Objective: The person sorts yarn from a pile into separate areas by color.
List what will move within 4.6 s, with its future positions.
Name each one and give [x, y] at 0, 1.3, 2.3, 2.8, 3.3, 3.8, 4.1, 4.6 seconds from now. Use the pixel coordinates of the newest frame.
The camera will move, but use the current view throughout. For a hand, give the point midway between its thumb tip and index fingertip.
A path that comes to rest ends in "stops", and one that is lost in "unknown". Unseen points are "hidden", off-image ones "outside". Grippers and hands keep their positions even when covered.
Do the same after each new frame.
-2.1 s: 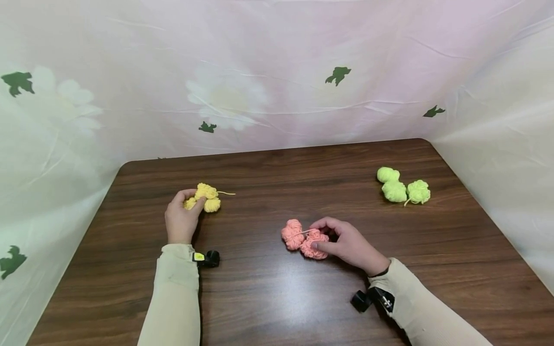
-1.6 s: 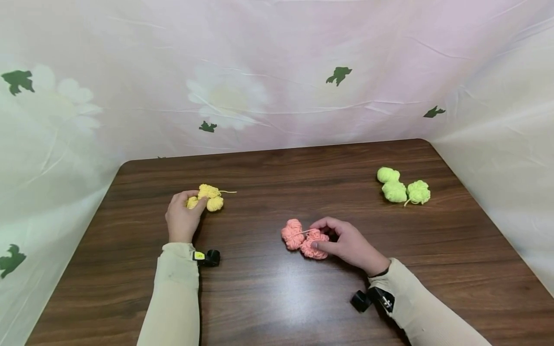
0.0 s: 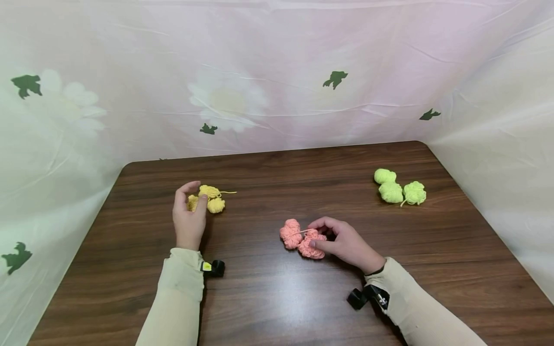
larger pink yarn ball: [312, 244] [312, 244] [312, 243] [311, 243] [313, 242] [315, 232] [319, 225] [318, 203]
left hand: [203, 189] [263, 205] [296, 230] stops
right hand: [313, 238] [314, 238] [312, 240] [314, 242] [317, 245] [320, 234] [324, 224] [324, 203]

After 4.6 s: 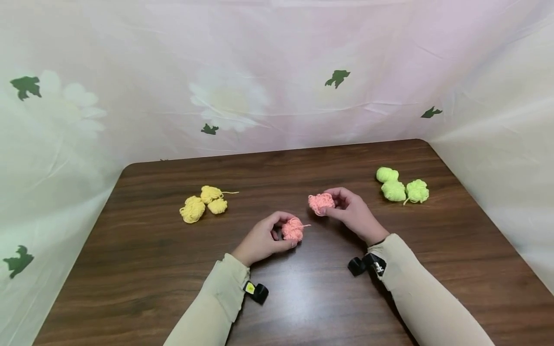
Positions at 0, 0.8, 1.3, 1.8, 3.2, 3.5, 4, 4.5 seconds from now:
larger pink yarn ball: [321, 203] [312, 201] [313, 202] [307, 200] [306, 199] stops
smaller pink yarn ball: [293, 230] [292, 228] [292, 226] [290, 222] [285, 198] [285, 198] [288, 200] [292, 198]
left hand: [300, 233] [299, 231] [298, 230] [296, 226] [289, 199] [291, 200] [294, 202] [299, 200]
right hand: [327, 203] [324, 199] [325, 204] [323, 205] [320, 202] [317, 206] stops

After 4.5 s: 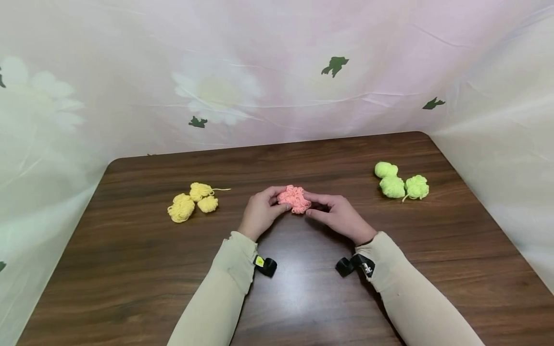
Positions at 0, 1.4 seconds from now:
right hand: [308, 205] [317, 196]

